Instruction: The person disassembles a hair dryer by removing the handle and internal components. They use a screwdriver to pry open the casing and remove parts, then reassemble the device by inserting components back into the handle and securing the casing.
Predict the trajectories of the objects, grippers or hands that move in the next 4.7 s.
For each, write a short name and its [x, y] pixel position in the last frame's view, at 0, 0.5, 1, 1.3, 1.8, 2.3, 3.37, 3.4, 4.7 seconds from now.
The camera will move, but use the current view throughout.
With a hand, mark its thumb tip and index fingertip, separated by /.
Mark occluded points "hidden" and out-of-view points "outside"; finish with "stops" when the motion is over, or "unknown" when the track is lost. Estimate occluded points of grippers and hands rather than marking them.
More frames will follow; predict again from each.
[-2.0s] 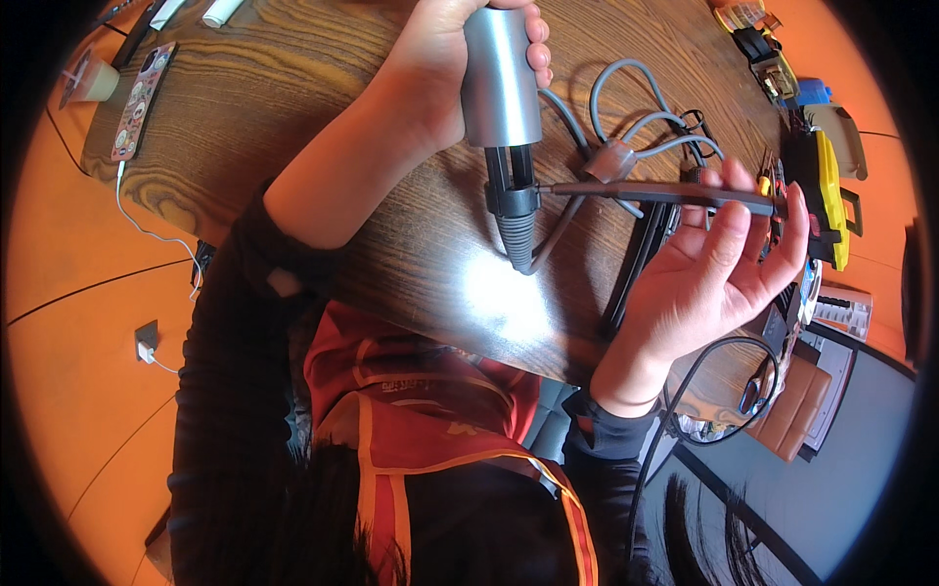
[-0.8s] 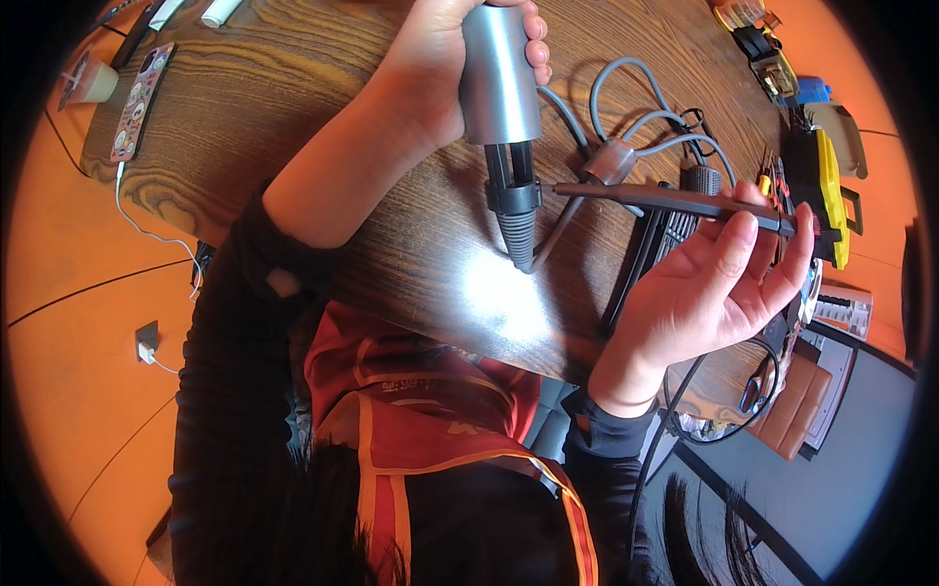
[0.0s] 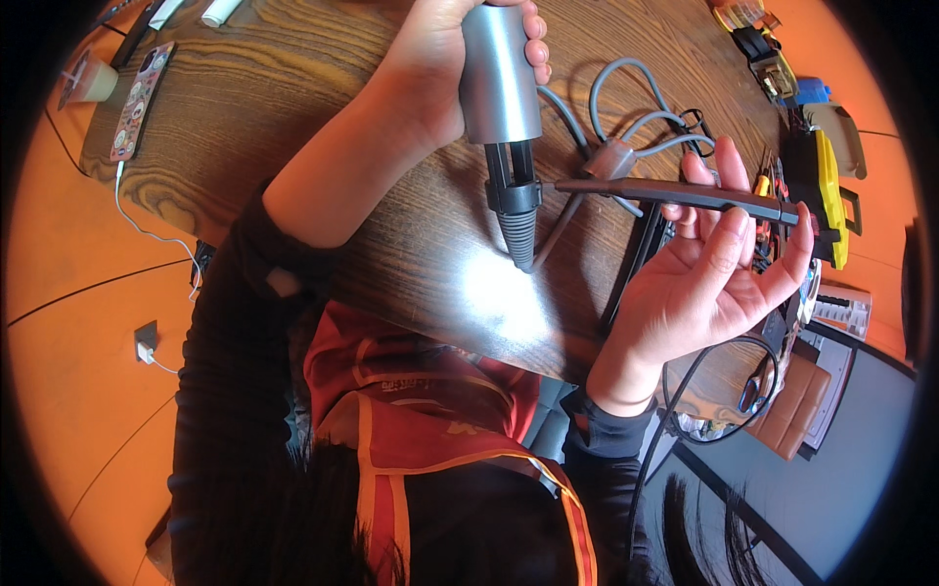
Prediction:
grey and pink hair dryer: [496, 48] [497, 50] [492, 47] [489, 42] [471, 2] outside [527, 6] [527, 6] [530, 23]
grey precision screwdriver: [678, 193] [678, 192] [688, 195] [698, 191] [731, 187] [659, 132] [714, 154] [717, 158] [753, 192]
small metal screwdriver bit: [547, 185] [545, 186] [558, 183] [582, 172] [654, 138] [573, 106] [662, 101] [669, 104] [724, 137]
left hand: outside/[523, 5] outside/[523, 7] outside/[517, 2] outside outside/[491, 14] outside/[477, 21] [665, 98]/[676, 84] [664, 88]/[673, 76] outside
right hand: [748, 223]/[799, 203] [718, 208]/[804, 201] [730, 212]/[809, 203] [744, 215]/[807, 207] [763, 211]/[792, 228] [697, 151]/[723, 154] [745, 181]/[754, 198] [750, 186]/[757, 204] [777, 220]/[776, 238]

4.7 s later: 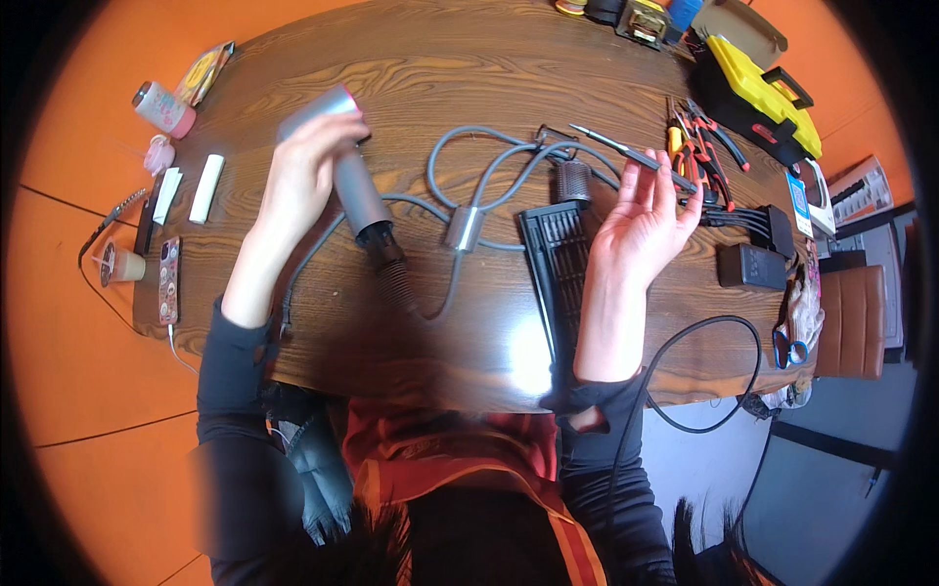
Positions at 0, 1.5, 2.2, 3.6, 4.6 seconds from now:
grey and pink hair dryer: [349, 170] [294, 173] [282, 162] [306, 147] [296, 147]
grey precision screwdriver: [638, 157] [457, 290] [519, 206] [503, 162] [508, 142]
white tissue roll: [207, 188] [207, 188] [207, 188] [207, 188] [224, 168]
left hand: [327, 147]/[361, 128] [292, 173]/[348, 139] [326, 216]/[364, 165] [349, 184]/[364, 181] [232, 182]/[217, 179]
right hand: [668, 166]/[698, 180] [398, 305]/[404, 241] [475, 203]/[481, 191] [497, 183]/[490, 157] [495, 154]/[486, 146]

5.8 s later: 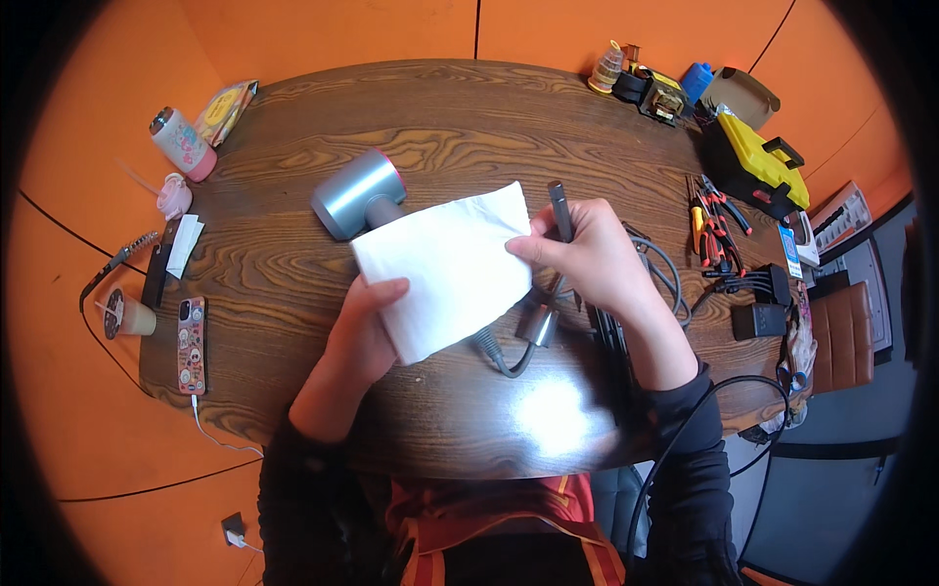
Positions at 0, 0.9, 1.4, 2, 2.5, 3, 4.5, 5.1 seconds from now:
grey precision screwdriver: [565, 231] [652, 173] [582, 166] [594, 163] [606, 177] [623, 167] [634, 171] [668, 216]
white tissue roll: [418, 281] [515, 170] [514, 177] [235, 177] [234, 235] [234, 237] [227, 245] [235, 249]
white tissue sheet: [491, 242] [597, 170] [559, 189] [567, 184] [569, 184] [580, 190] [610, 189] [617, 189]
small metal screwdriver bit: hidden [663, 226] [626, 170] [634, 164] hidden hidden hidden [594, 228]
left hand: [402, 280]/[422, 243] [531, 155]/[519, 158] [522, 168]/[507, 165] [241, 154]/[214, 137] [241, 242]/[224, 216] [246, 242]/[238, 219] [246, 243]/[241, 225] [370, 295]/[402, 264]
right hand: [515, 244]/[538, 255] [623, 173]/[636, 178] [562, 166]/[568, 156] [572, 164]/[572, 154] [587, 196]/[588, 190] [594, 171]/[594, 177] [617, 172]/[628, 172] [706, 176]/[661, 186]

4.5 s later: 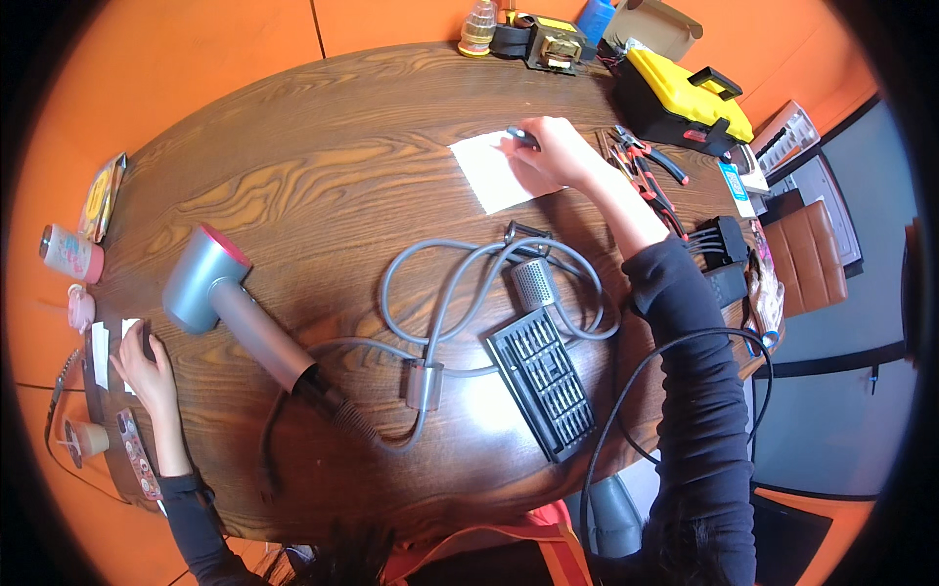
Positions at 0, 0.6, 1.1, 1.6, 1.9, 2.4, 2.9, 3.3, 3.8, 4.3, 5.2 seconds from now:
grey and pink hair dryer: [246, 321] [246, 321] [229, 312] [221, 384] [226, 389] [239, 379] [253, 351] [253, 351] [253, 351] [253, 351] [229, 392]
grey precision screwdriver: [528, 141] [557, 225] [468, 376] [545, 415] [581, 393] [526, 336] [504, 348] [451, 387] [489, 427] [490, 399] [538, 376]
small metal screwdriver bit: hidden [453, 260] [343, 328] [412, 384] [426, 385] [446, 386] [429, 402] [423, 437] [403, 427] [408, 424] [426, 365]
left hand: [147, 338]/[138, 322] [249, 384]/[258, 351] [293, 350]/[290, 313] [334, 374]/[294, 358] [333, 375]/[300, 365] [339, 368]/[332, 360] [366, 386]/[364, 338] [410, 439]/[407, 425] [402, 438]/[405, 425] [397, 444]/[367, 375] [369, 384]/[335, 356]
right hand: [506, 148]/[521, 143] [606, 156]/[539, 180] [500, 401]/[487, 360] [626, 455]/[620, 400] [666, 417]/[632, 378] [466, 391]/[496, 390] [452, 406]/[489, 397] [427, 459]/[440, 413] [521, 402]/[487, 413] [509, 357]/[492, 364] [662, 356]/[581, 358]

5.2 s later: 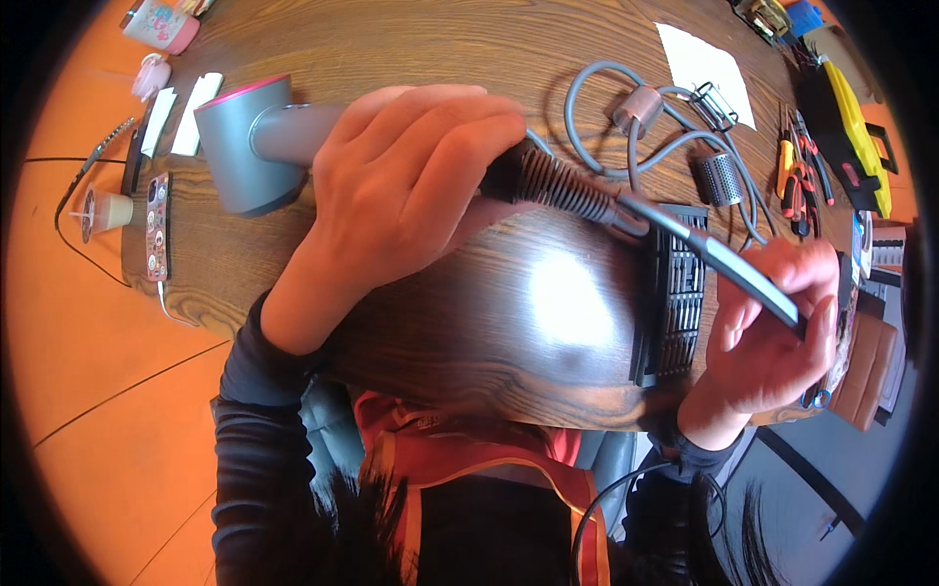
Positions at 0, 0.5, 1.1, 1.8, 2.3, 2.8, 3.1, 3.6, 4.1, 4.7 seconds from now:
grey and pink hair dryer: [312, 136] [274, 143] [339, 149] [349, 130] [371, 123] [338, 107] [323, 121] [336, 141] [365, 188] [379, 144]
grey precision screwdriver: [728, 264] [745, 259] [651, 209] [628, 237] [649, 219] [640, 216] [725, 272] [686, 240] [752, 245] [813, 263]
small metal screwdriver bit: [605, 189] [642, 178] [546, 77] [545, 116] [572, 104] [577, 88] hidden hidden hidden hidden
left hand: [512, 187]/[510, 117] [482, 210]/[457, 113] [518, 253]/[531, 265] [526, 265]/[516, 246] [472, 247]/[494, 237] [391, 157]/[445, 87] [431, 201]/[422, 94] [446, 234]/[436, 119] [419, 253]/[484, 133] [374, 159]/[451, 130]
right hand: [849, 308]/[784, 266] [848, 292]/[813, 307] [746, 397]/[661, 270] [581, 313]/[615, 314] [601, 290]/[650, 289] [594, 303]/[633, 297] [722, 448]/[754, 348] [623, 327]/[664, 290] [583, 294]/[645, 304] [773, 482]/[787, 333]

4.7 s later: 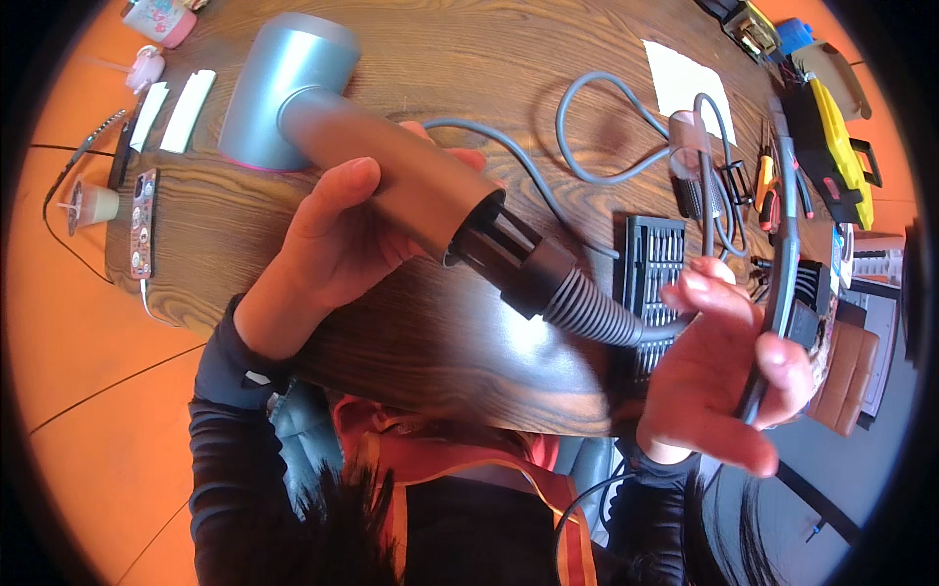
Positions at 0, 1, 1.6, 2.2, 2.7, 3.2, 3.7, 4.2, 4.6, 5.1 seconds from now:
grey and pink hair dryer: [367, 151] [311, 133] hidden hidden hidden outside outside hidden hidden hidden
grey precision screwdriver: [785, 271] [685, 206] hidden hidden hidden hidden hidden hidden hidden hidden
left hand: [365, 166]/[438, 141] [329, 134]/[408, 102] unknown
right hand: [751, 479]/[759, 337] [710, 392]/[650, 263] unknown

